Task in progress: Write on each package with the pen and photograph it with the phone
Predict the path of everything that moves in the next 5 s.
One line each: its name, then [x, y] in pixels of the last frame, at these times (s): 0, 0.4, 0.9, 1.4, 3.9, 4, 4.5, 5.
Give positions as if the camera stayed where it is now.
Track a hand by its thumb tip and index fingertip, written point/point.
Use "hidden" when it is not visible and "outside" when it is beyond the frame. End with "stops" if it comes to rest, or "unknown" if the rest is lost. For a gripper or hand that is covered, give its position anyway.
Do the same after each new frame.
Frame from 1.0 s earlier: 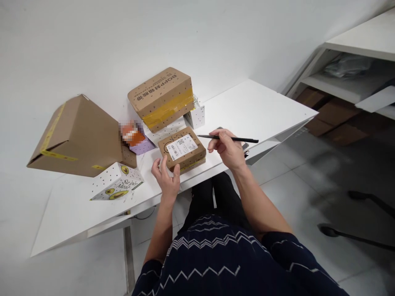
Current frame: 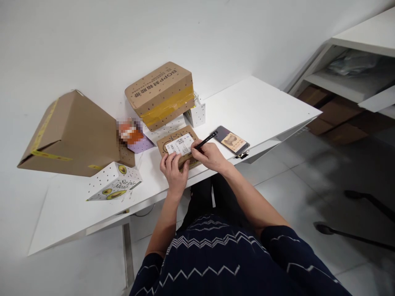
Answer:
black pen: [204, 141] [206, 140] [213, 137] [204, 141] stops
smartphone with picture on its case: [231, 141] [231, 141] [231, 141] [228, 137] [201, 166] [215, 155] [222, 142] [223, 146]
right hand: [192, 150]/[192, 153] [192, 149]/[194, 153] [207, 143]/[212, 145] [219, 143]/[228, 134] [211, 154]/[189, 160] [225, 147]/[206, 147] [218, 145]/[221, 138] [197, 148]/[196, 146]

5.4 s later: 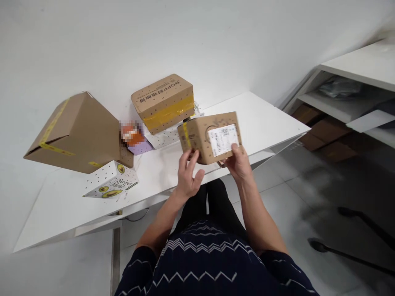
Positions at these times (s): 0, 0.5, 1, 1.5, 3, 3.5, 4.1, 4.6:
small brown box with white shipping label: [211, 138] [244, 114] [218, 113] stops
white avocado-print Super Meal box: [111, 180] [111, 180] [111, 180] [146, 170] [181, 159] [176, 160] [176, 162] [182, 163]
left hand: [202, 171]/[198, 151] [191, 178]/[192, 165] [77, 195]/[78, 195] [128, 181]/[129, 175] [177, 178]/[176, 179] [155, 164]/[153, 159] [156, 164]/[156, 168] [173, 182]/[170, 180]
right hand: [232, 144]/[227, 141] [259, 120]/[261, 120] [238, 119]/[236, 120] [166, 164]/[163, 158] [192, 167]/[192, 152] [194, 166]/[198, 148] [195, 161]/[193, 154] [201, 167]/[200, 156]

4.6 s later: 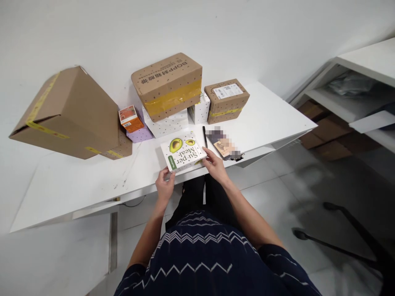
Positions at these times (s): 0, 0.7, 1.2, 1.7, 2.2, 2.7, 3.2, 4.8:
black pen: [205, 137] [205, 136] [216, 127] [197, 133] [191, 134] [214, 127] hidden hidden
smartphone with picture on its case: [222, 145] [222, 145] [222, 145] [222, 145] [222, 145] [222, 145] [218, 143] [172, 175]
left hand: [173, 172]/[169, 169] [164, 169]/[163, 164] [180, 161]/[181, 164] [183, 155]/[183, 161] [183, 155]/[183, 161] [182, 155]/[183, 162] [182, 156]/[183, 162] [175, 157]/[181, 167]
right hand: [202, 158]/[202, 147] [203, 144]/[206, 141] [206, 132]/[207, 133] [190, 136]/[189, 138] [187, 137]/[186, 140] [206, 129]/[204, 132] [211, 145]/[217, 139] [192, 155]/[174, 164]

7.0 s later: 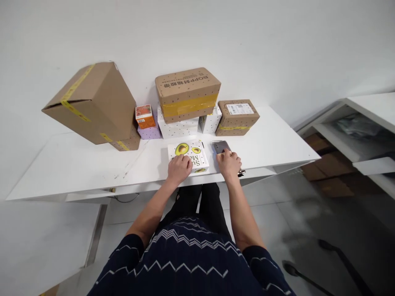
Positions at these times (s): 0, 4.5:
large plain cardboard box with yellow tape: [94, 102] [182, 154]
left hand: [188, 160]/[188, 164] [138, 176]/[145, 167]
right hand: [219, 156]/[225, 150] [234, 165]/[237, 166]

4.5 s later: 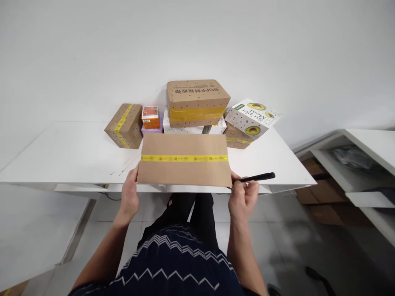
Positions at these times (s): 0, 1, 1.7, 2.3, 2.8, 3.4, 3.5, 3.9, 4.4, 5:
black pen: [252, 178] [238, 166] [249, 157] [224, 156] [221, 156] [221, 156] [221, 156] [256, 157] hidden hidden
left hand: [137, 177]/[145, 168] [147, 167]/[151, 171] [208, 180]/[209, 177] [208, 180]/[209, 174] [208, 180]/[209, 174] [208, 180]/[209, 174] [208, 180]/[209, 174] [205, 179]/[206, 173] stops
right hand: [234, 179]/[237, 180] [229, 172]/[230, 175] [237, 150]/[222, 153] [208, 155]/[207, 158] [207, 155]/[204, 159] [206, 155]/[204, 161] [206, 155]/[204, 161] [235, 152]/[231, 155] [216, 171]/[218, 166] [220, 169]/[228, 164]

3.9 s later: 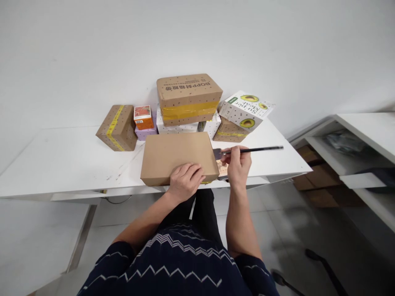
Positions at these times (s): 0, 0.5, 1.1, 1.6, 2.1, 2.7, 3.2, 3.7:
smartphone with picture on its case: [221, 161] [221, 161] [220, 160] [234, 171] [184, 193] [184, 191] [184, 190] [224, 179]
left hand: [202, 176]/[203, 170] [199, 175]/[201, 169] [200, 175]/[201, 169] [200, 176]/[201, 169] [169, 205]/[173, 187] [174, 206]/[167, 184] unknown
right hand: [231, 146]/[227, 150] [213, 166]/[215, 161] [217, 164]/[225, 158] [253, 166]/[221, 157] [197, 173]/[173, 172] [198, 173]/[173, 171] [199, 171]/[172, 170] [240, 169]/[214, 159]

